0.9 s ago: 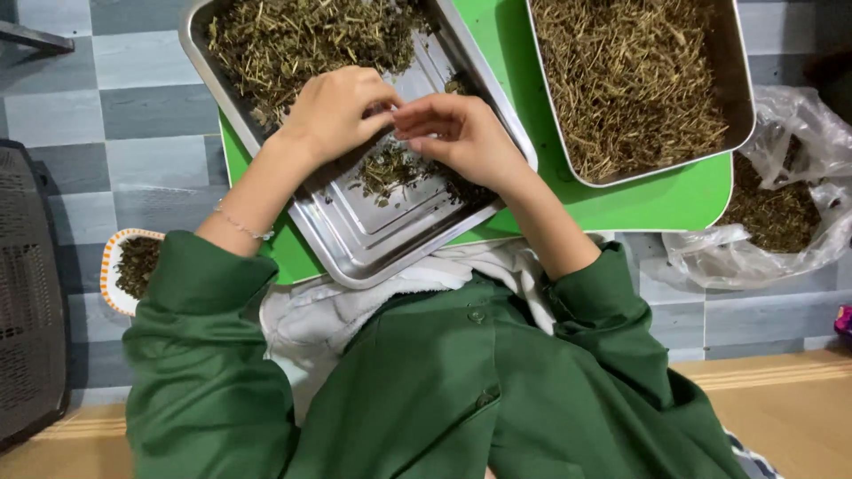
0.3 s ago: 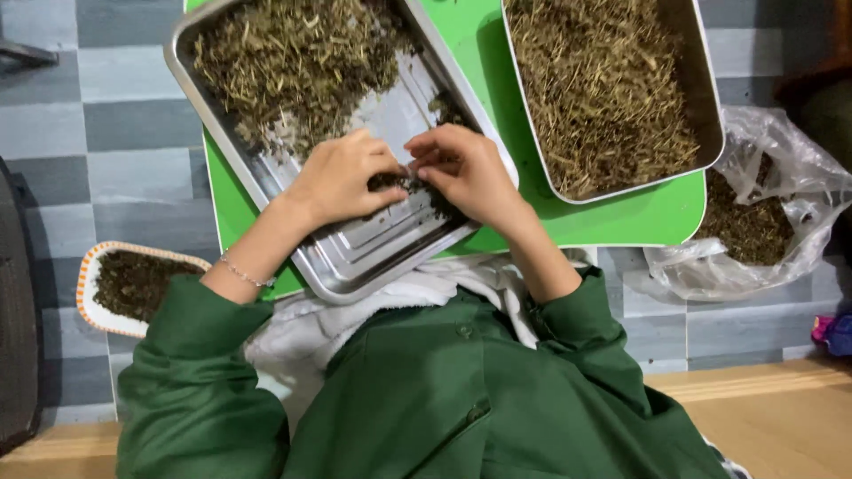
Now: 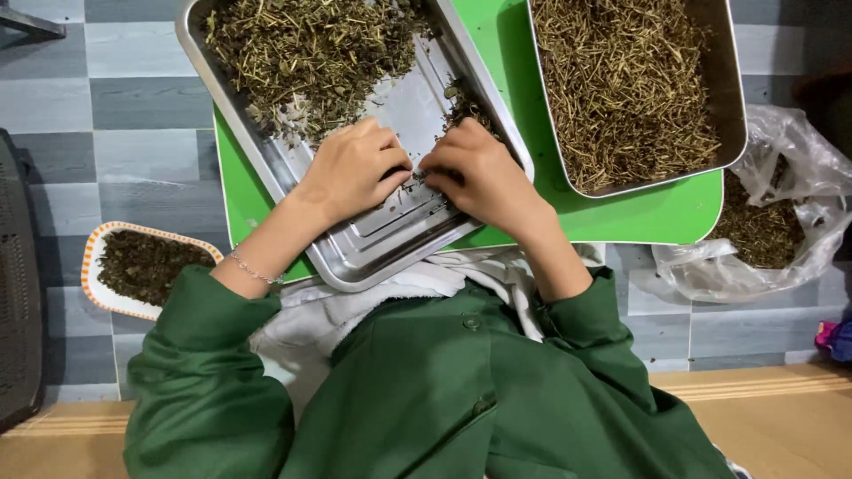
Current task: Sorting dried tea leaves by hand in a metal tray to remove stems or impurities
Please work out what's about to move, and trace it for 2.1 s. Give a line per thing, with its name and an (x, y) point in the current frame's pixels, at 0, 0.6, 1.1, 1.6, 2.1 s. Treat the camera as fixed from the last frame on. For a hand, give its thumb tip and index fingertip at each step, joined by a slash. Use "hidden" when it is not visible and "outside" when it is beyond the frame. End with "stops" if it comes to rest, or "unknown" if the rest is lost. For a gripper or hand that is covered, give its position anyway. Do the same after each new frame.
small clump of dried tea leaves: (406, 176) (372, 171) stops
left hand: (404, 176)/(401, 164) (340, 164)/(333, 156) (334, 174)/(348, 172) (297, 169)/(318, 171) (316, 168)/(350, 142)
right hand: (426, 180)/(427, 168) (424, 175)/(432, 170) (426, 176)/(429, 172) (404, 165)/(413, 162) (397, 185)/(402, 165)

